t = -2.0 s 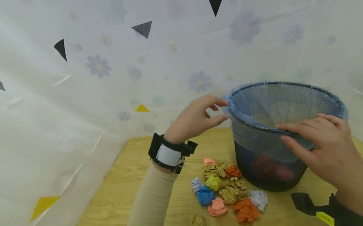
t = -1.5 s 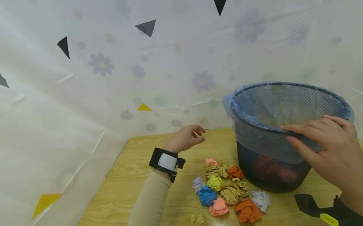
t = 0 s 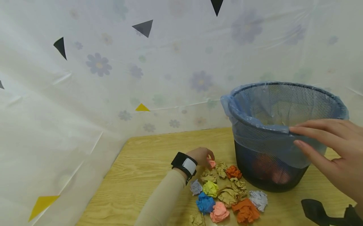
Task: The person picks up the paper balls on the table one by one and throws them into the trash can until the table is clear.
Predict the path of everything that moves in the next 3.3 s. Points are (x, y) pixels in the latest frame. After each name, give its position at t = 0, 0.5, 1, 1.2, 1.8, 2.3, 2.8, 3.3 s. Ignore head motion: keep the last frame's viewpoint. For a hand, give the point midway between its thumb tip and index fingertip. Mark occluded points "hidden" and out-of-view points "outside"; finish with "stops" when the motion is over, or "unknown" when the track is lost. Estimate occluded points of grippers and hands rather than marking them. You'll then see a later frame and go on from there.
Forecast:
pink paper ball: (211, 163) (210, 162) (208, 153) (208, 148) (217, 135) (222, 123) (229, 110) (258, 88)
left hand: (215, 165) (215, 164) (212, 154) (214, 149) (225, 137) (228, 124) (235, 111) (264, 89)
right hand: (303, 139) (303, 140) (296, 133) (296, 133) stops

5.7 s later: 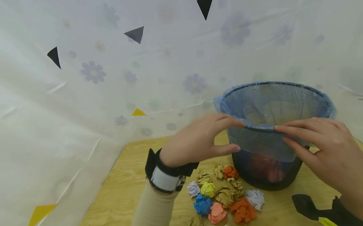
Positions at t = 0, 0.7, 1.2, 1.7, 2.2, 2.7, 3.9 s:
brown paper ball: (195, 222) (195, 222) (190, 218) (185, 214) (180, 211) (186, 180) (225, 133)
left hand: (244, 136) (201, 205) outside unknown

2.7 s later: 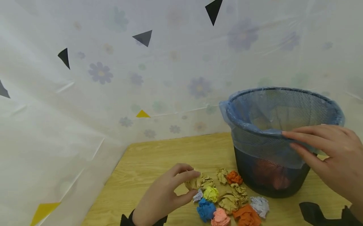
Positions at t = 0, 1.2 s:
brown paper ball: (193, 182) (233, 136)
left hand: (202, 184) (241, 142)

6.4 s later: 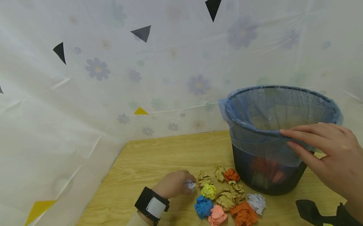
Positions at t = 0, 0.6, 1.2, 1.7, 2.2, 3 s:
white paper ball: (190, 185) (199, 180) (217, 171) (229, 163) (231, 155) (255, 107)
left hand: (197, 189) (207, 183) (226, 173) (237, 165) (240, 155) (261, 110)

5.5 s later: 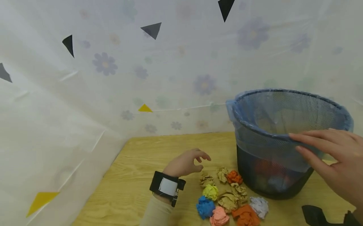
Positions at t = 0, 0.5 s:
left hand: (209, 164) (211, 184)
right hand: (296, 140) (311, 148)

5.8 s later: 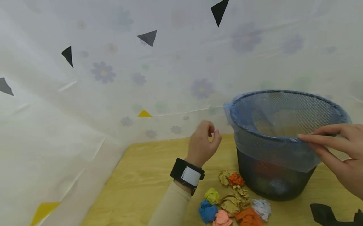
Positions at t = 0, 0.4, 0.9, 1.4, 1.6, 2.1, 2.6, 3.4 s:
brown paper ball: (225, 178) (225, 178) (226, 175) (226, 176) (225, 174) (227, 164) (232, 152) (243, 127)

